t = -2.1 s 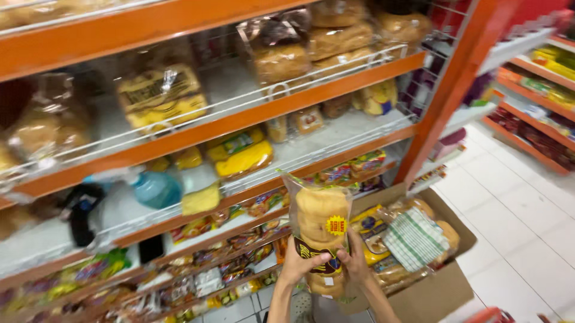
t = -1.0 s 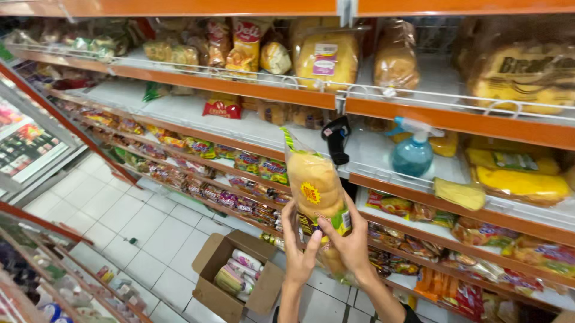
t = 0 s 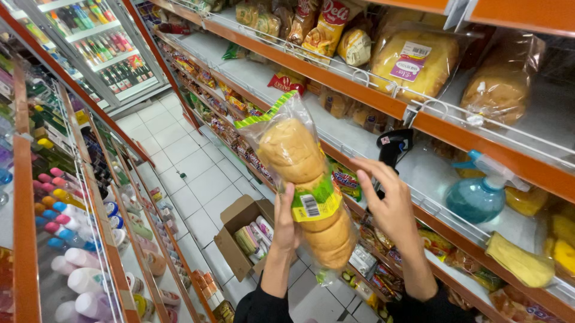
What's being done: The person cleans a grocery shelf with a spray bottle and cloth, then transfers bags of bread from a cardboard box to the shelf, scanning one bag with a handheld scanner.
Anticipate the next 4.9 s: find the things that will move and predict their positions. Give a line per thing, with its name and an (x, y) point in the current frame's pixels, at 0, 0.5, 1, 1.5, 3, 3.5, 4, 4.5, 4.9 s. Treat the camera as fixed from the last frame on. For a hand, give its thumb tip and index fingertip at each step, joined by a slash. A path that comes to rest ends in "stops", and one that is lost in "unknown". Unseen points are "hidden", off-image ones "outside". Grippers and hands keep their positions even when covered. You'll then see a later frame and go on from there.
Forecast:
clear bag of Cream Ball bread rolls: (307, 194) (316, 191) (351, 186) (363, 183) (215, 195) hidden hidden hidden hidden
black handheld barcode scanner: (393, 150) (393, 150) (388, 151) (391, 150) (346, 229) (302, 257) (292, 258) stops
left hand: (290, 187)/(302, 169) (299, 183)/(314, 170) (333, 174)/(349, 168) (345, 168)/(359, 161) (192, 213)/(200, 184) unknown
right hand: (358, 178)/(358, 160) (370, 156)/(397, 143) (381, 163)/(406, 154) (388, 164)/(393, 163) (336, 259)/(322, 238) (292, 297)/(286, 267) (281, 294)/(280, 279) (282, 294)/(287, 260) (287, 294)/(289, 263)

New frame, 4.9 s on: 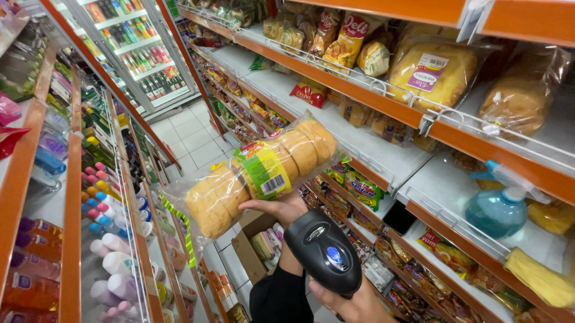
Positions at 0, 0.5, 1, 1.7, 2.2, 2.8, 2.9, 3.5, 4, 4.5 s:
clear bag of Cream Ball bread rolls: hidden hidden (319, 178) (352, 184) (368, 173) (448, 197) (475, 202) (551, 238) outside outside
black handheld barcode scanner: (324, 254) (355, 220) (408, 170) (416, 174) (435, 162) stops
right hand: (315, 287)/(316, 259) (342, 253)/(345, 236) (398, 186)/(421, 171) (411, 191)/(428, 178) (400, 202)/(420, 155) (480, 224)/(508, 209) (525, 240)/(551, 225) outside outside unknown

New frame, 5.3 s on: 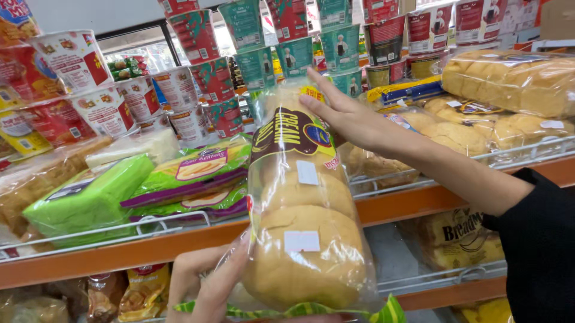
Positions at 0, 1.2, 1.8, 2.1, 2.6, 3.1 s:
clear bag of Cream Ball bread rolls: (298, 184) (272, 169) (298, 166) (296, 163) (298, 159) (298, 159)
left hand: (312, 305)/(251, 250) (265, 192)/(238, 154) (280, 189)/(263, 148) (279, 185)/(255, 145) (283, 186)/(291, 152) (295, 202)/(304, 163)
right hand: (307, 102)/(312, 71) (282, 214)/(248, 139) (316, 198)/(278, 142) (314, 212)/(284, 136) (384, 176)/(372, 126) (370, 201)/(372, 155)

